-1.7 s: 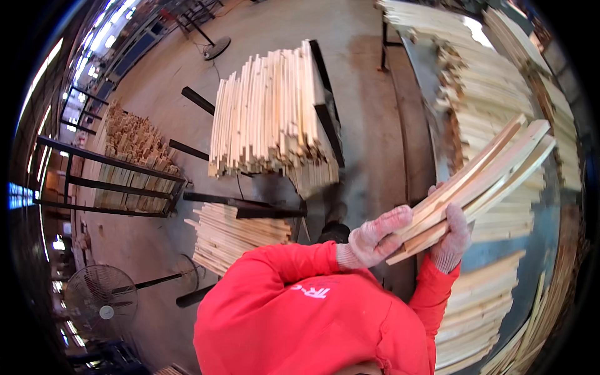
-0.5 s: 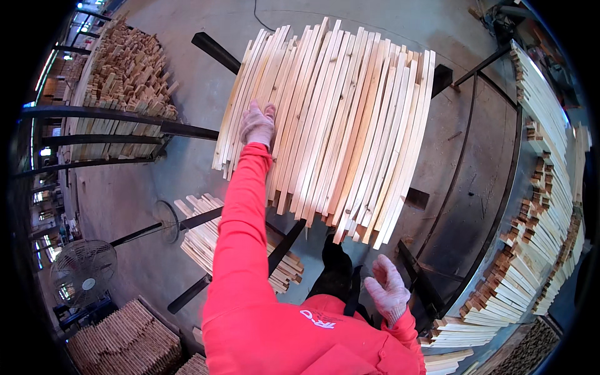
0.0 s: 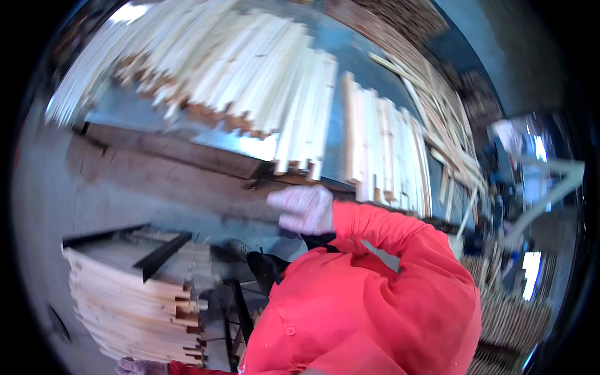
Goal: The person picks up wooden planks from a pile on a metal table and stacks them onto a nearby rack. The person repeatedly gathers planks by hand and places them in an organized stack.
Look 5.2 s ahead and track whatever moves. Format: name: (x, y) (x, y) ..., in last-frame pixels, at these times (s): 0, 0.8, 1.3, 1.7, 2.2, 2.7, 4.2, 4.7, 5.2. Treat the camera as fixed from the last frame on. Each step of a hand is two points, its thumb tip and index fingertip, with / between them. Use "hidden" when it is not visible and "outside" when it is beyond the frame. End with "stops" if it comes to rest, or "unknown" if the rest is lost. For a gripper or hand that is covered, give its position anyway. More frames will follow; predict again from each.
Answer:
small bundle of pale planks: (361, 136) (377, 136) (377, 134) (375, 135) (356, 112) (303, 76) hidden hidden hidden
small bundle of wooden planks: (386, 150) (399, 149) (394, 147) (399, 144) (411, 144) (343, 93) (327, 106) stops
yellowish wooden plank: hidden (390, 138) (390, 138) (390, 138) (390, 138) (390, 138) (408, 170) (334, 125) (336, 118)
tan wooden plank: hidden hidden hidden hidden hidden hidden (447, 159) (412, 162) (421, 168)
left hand: (118, 341)/(113, 333) (372, 148)/(343, 138) (371, 144)/(346, 133) (368, 155)/(344, 131) (337, 129)/(319, 106) (289, 99)/(271, 81) (380, 172)/(369, 158) (333, 157)/(324, 154) (338, 154)/(325, 144)
right hand: (289, 220)/(280, 199) (385, 151)/(381, 148) (382, 157)/(389, 149) (376, 163)/(396, 145) (407, 150)/(408, 144) (334, 93)/(352, 89) (412, 175)/(415, 154) (412, 187)/(418, 175) (423, 186)/(434, 179)

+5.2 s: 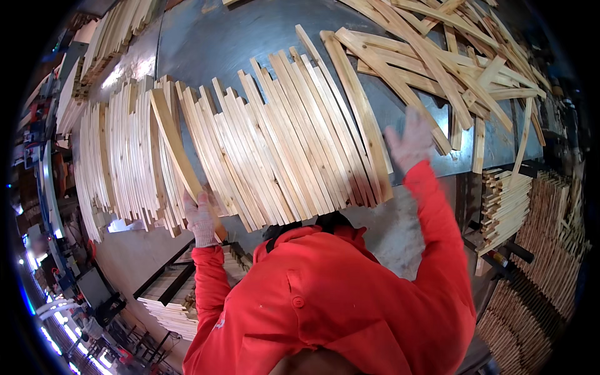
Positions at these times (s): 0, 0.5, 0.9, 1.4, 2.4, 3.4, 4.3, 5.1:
yellowish wooden plank: (181, 159) (212, 132) (212, 140) (235, 116) (188, 153) (214, 109) (231, 101) (263, 111)
long pale wooden plank: (339, 108) (345, 84) (351, 77) (265, 133) (211, 170) (244, 136) (244, 131) (266, 154)
tan wooden plank: (398, 86) (398, 86) (398, 86) (398, 86) (383, 80) hidden hidden hidden
knotty tan wooden plank: (366, 112) (361, 88) (383, 87) (376, 86) hidden hidden hidden hidden
pale yellow wooden plank: hidden hidden hidden hidden hidden (340, 126) (339, 125) (274, 127)
left hand: (203, 191)/(194, 183) (230, 184)/(219, 168) (237, 181)/(231, 167) (280, 147)/(271, 137) (225, 182)/(209, 171) (252, 139)/(239, 125) (256, 142)/(245, 127) (269, 131)/(286, 127)
right hand: (387, 135)/(411, 110) (378, 140)/(397, 111) (384, 131)/(393, 109) (390, 134)/(411, 115) (398, 133)/(408, 115) (364, 204)/(365, 171) (369, 199)/(379, 191) (372, 190)/(385, 171)

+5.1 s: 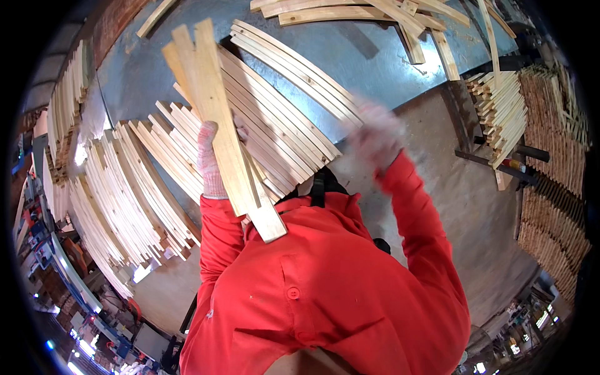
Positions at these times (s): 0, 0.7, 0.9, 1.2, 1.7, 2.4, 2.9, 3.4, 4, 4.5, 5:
yellowish wooden plank: (195, 108) (164, 133) (162, 139) (159, 151) (196, 139) (185, 152) (181, 149) (184, 151) (185, 153) (186, 149) (179, 156)
long pale wooden plank: (223, 145) (193, 153) (194, 157) (190, 158) (216, 144) (196, 155) (187, 144) (192, 151) (195, 154) (196, 150) (187, 153)
pale yellow wooden plank: (223, 117) (197, 135) (199, 136) (200, 141) (228, 135) (201, 136) (197, 134) (202, 142) (205, 145) (207, 144) (198, 142)
reddish wooden plank: (305, 67) (318, 64) (307, 53) (327, 36) hidden hidden hidden hidden hidden hidden hidden
pale wooden plank: hidden (296, 78) (296, 78) (296, 78) (296, 78) (296, 78) (263, 159) (292, 91) (297, 86) (297, 90) hidden
small bunch of pale planks: hidden hidden hidden hidden hidden hidden hidden hidden (277, 100) (281, 103) (242, 97)
pair of wooden planks: hidden hidden hidden hidden (306, 70) (301, 57) (298, 62) stops
left hand: (206, 122)/(227, 112) (191, 144)/(200, 136) (191, 148)/(200, 140) (197, 153)/(182, 147) (220, 131)/(203, 146) (200, 162)/(174, 162) (200, 188)/(170, 173) (218, 191)/(180, 182) (222, 187)/(182, 179) (223, 183)/(183, 178) (213, 174)/(176, 177)
right hand: (342, 135)/(348, 111) (384, 93)/(362, 101) (371, 85)/(366, 85) (394, 79)/(387, 75) (263, 185)/(260, 162) (347, 94)/(350, 89) (290, 82)/(283, 74) (214, 86)/(219, 70) (309, 114)/(315, 95) (304, 126)/(310, 102) (253, 135)/(257, 122)

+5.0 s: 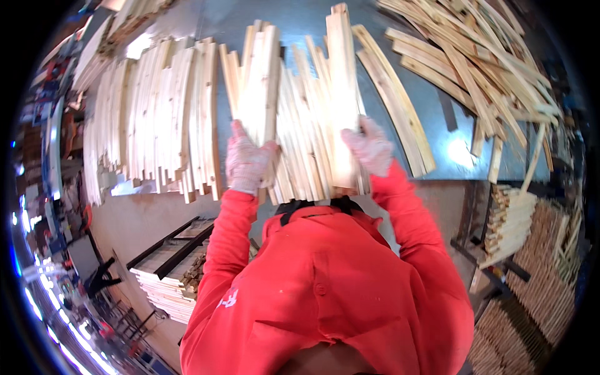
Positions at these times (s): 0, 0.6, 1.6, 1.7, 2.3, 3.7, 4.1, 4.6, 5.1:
yellowish wooden plank: (251, 108) (256, 108) (165, 193) (161, 204) (180, 339) hidden hidden hidden hidden
long pale wooden plank: (261, 111) (266, 110) (168, 198) (165, 210) (179, 336) hidden hidden hidden hidden
pale yellow wooden plank: (270, 108) (273, 109) (165, 191) (161, 202) (177, 334) hidden hidden hidden hidden
small bunch of pale planks: (344, 98) (284, 109) (177, 179) (170, 189) (175, 333) hidden hidden hidden hidden
thin wooden plank: hidden hidden hidden hidden hidden (337, 114) (358, 116) (418, 150) (521, 189)
left hand: (274, 144)/(235, 125) (284, 137)/(240, 119) (186, 216)/(168, 208) (177, 226)/(163, 216) (187, 332)/(188, 347) (149, 249)/(142, 235) (289, 141)/(280, 121) (401, 161)/(430, 128) (497, 216)/(500, 197)
right hand: (340, 134)/(342, 126) (371, 135)/(370, 124) (258, 153)/(255, 142) (251, 156)/(248, 145) (174, 243)/(171, 236) (350, 172)/(357, 159) (372, 178)/(379, 170) (471, 250)/(470, 235) (490, 215)/(484, 195)

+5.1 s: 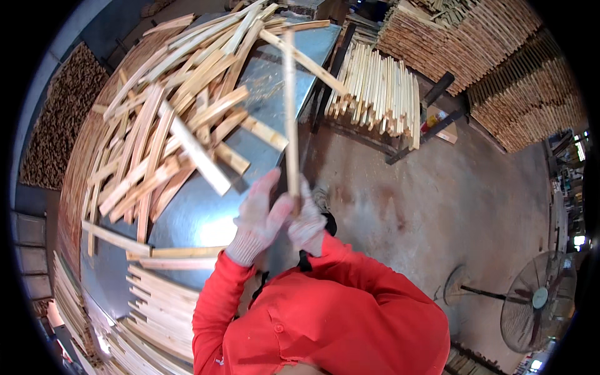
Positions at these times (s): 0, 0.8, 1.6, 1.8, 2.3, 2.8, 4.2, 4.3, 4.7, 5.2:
pair of wooden planks: (183, 258) (183, 258) (183, 258) (183, 258) (177, 279) (188, 274) (180, 291) (180, 291) (180, 291) hidden
light brown wooden plank: hidden hidden (187, 282) (189, 273) (187, 288) (190, 327) (201, 262) (196, 265) (198, 270) (165, 293)
whitish wooden plank: hidden hidden hidden hidden hidden hidden (194, 322) (193, 326) (189, 329) (163, 313)
whitish wooden plank: hidden hidden hidden hidden hidden hidden hidden hidden (187, 323) (165, 309)
left hand: (281, 200)/(270, 180) (258, 237)/(246, 239) (228, 310)/(237, 301) (237, 303)/(246, 289) (238, 311)/(243, 309) (226, 354)/(237, 334) (223, 335)/(234, 329) (220, 336)/(234, 333) (212, 339)/(216, 335) (217, 325)/(213, 313)
right hand: (298, 190)/(286, 179) (333, 96)/(336, 97) (270, 196)/(259, 190) (215, 246)/(200, 222) (201, 293)/(197, 282) (204, 292)/(194, 260) (205, 284)/(203, 272) (202, 287)/(203, 277) (203, 292)/(203, 282) (195, 324)/(185, 314)

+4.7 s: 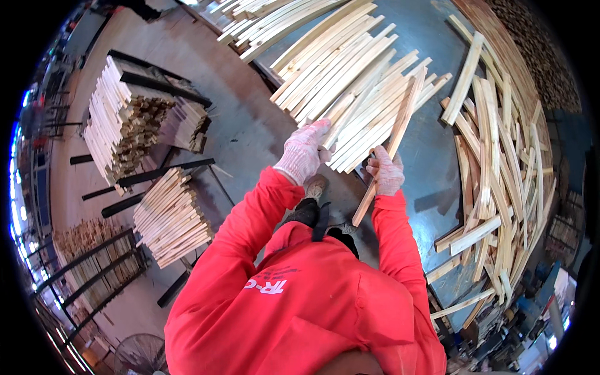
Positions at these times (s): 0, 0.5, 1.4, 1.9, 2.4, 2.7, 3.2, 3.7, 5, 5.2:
light brown wooden plank: (394, 145) (427, 137) (419, 321) hidden hidden hidden hidden hidden hidden hidden
whitish wooden plank: (352, 98) (416, 121) hidden hidden (450, 218) (408, 137) (345, 15) (428, 99) (275, 81) (265, 63)
whitish wooden plank: (361, 103) (419, 130) hidden hidden (451, 228) (413, 167) (412, 136) (435, 93) (262, 75) (273, 59)
pale plank with reddish end: hidden hidden hidden hidden hidden hidden hidden hidden (341, 26) (304, 37)
left hand: (325, 121)/(323, 124) (376, 196)/(377, 179) (429, 228)/(432, 221) (444, 245)/(437, 244) (447, 245)/(444, 237) (398, 187)/(399, 180) (321, 77)/(321, 85) (399, 170)/(386, 148) (188, 96)/(201, 78) (212, 70)/(237, 44)
right hand: (380, 147)/(383, 146) (393, 169)/(399, 150) (421, 319)/(413, 314) (426, 313)/(427, 315) (450, 291)/(462, 273) (429, 218)/(414, 201) (498, 147)/(473, 146) (423, 100)/(419, 91) (371, 50)/(378, 27) (301, 58)/(299, 29)

